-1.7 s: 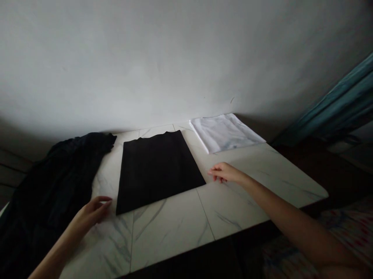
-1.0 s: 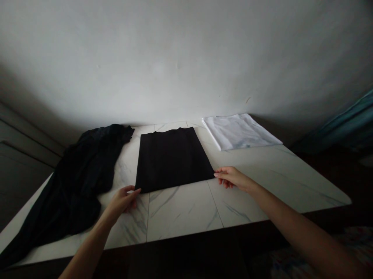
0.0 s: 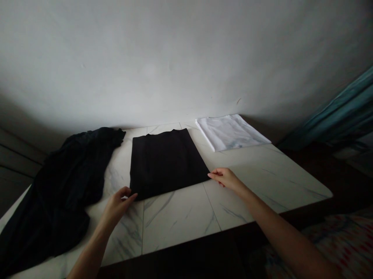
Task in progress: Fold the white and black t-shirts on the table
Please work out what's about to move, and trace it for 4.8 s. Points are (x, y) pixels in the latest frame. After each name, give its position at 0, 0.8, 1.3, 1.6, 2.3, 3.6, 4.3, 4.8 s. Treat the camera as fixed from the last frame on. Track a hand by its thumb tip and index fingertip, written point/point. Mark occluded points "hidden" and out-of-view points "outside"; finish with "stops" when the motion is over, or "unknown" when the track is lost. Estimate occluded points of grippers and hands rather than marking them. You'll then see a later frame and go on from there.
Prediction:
folded black t-shirt: (166, 162) (162, 160) (162, 160) (161, 162) (180, 149) (272, 127) (232, 127) (234, 127)
left hand: (138, 193)/(132, 197) (159, 175)/(160, 163) (148, 145)/(144, 138) (138, 141)/(133, 137) (141, 134)/(139, 133) (227, 117)/(224, 119) (200, 118)/(198, 119) (200, 122)/(193, 121)
right hand: (205, 175)/(212, 179) (173, 167)/(175, 154) (172, 136)/(176, 130) (182, 133)/(185, 129) (183, 130)/(184, 128) (266, 111)/(264, 113) (234, 111)/(233, 111) (236, 118)/(239, 119)

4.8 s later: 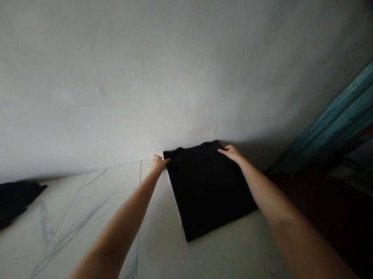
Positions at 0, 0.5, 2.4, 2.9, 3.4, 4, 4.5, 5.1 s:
folded black t-shirt: (207, 186) (216, 192) (201, 204) stops
black t-shirt with white neck label: (16, 199) (16, 199) (16, 199) outside outside outside outside (118, 250)
left hand: (170, 160)/(162, 158) (184, 196)/(175, 190) (161, 193)/(161, 177) outside outside outside/(106, 278) (94, 260)/(106, 252) (65, 208)/(73, 201)
right hand: (218, 150)/(222, 151) (243, 177)/(248, 183) unknown

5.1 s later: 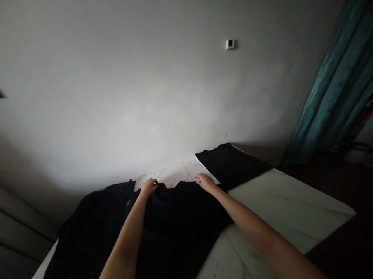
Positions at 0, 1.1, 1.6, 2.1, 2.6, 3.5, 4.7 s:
black t-shirt with white neck label: (175, 232) (171, 211) (173, 225) (174, 224) (174, 224) (175, 231) (176, 229)
left hand: (156, 186)/(158, 184) (136, 161)/(131, 159) (165, 179)/(159, 179) (171, 183)/(163, 182) (166, 182)/(167, 181) (165, 186)/(166, 186) (168, 182)/(165, 173)
right hand: (198, 181)/(196, 181) (211, 130)/(210, 132) (182, 174)/(175, 170) (176, 176)/(171, 177) (185, 176)/(172, 178) (172, 184)/(172, 183) (183, 177)/(183, 172)

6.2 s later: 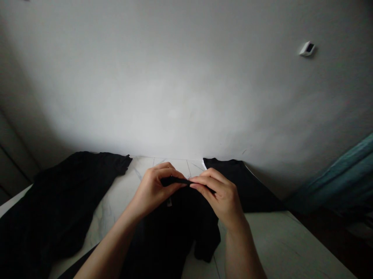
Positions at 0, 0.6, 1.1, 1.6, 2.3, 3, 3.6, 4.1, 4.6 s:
black t-shirt with white neck label: (163, 244) (160, 246) (160, 228) (172, 213) (185, 217) (209, 181) hidden (180, 169) (168, 225)
left hand: (185, 182)/(186, 181) (180, 191)/(182, 181) (138, 166)/(133, 160) unknown
right hand: (193, 184)/(188, 182) (199, 178)/(194, 180) (228, 153)/(224, 153) (250, 116)/(246, 116) (265, 89)/(256, 93) (280, 42)/(274, 48) outside/(338, 3) (228, 116)/(231, 117) (215, 178)/(212, 180)

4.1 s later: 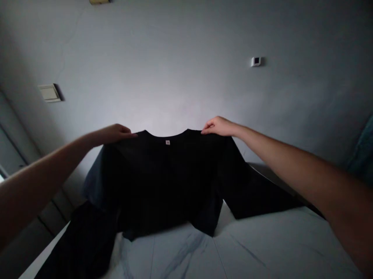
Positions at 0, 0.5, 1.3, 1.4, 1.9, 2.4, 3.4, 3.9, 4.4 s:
black t-shirt with white neck label: (166, 186) (174, 238) (178, 229) stops
left hand: (139, 139)/(129, 144) (143, 181)/(144, 185) (156, 182)/(155, 181) (156, 182)/(155, 180) (156, 212)/(158, 203) unknown
right hand: (199, 135)/(202, 135) (203, 188)/(204, 190) (193, 177)/(192, 176) (193, 176)/(193, 175) (197, 202)/(196, 195) (224, 189)/(223, 188) (189, 185)/(191, 178) stops

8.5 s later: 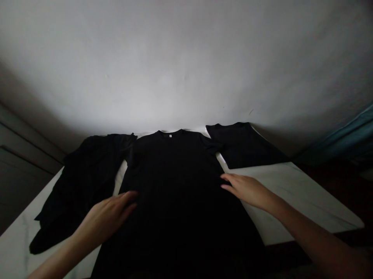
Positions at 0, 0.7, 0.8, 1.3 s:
left hand: (147, 195)/(150, 185) (160, 175)/(160, 163) (161, 170)/(162, 159) (165, 146)/(161, 140)
right hand: (221, 189)/(217, 182) (181, 170)/(180, 159) (176, 168)/(173, 157) (180, 144)/(181, 138)

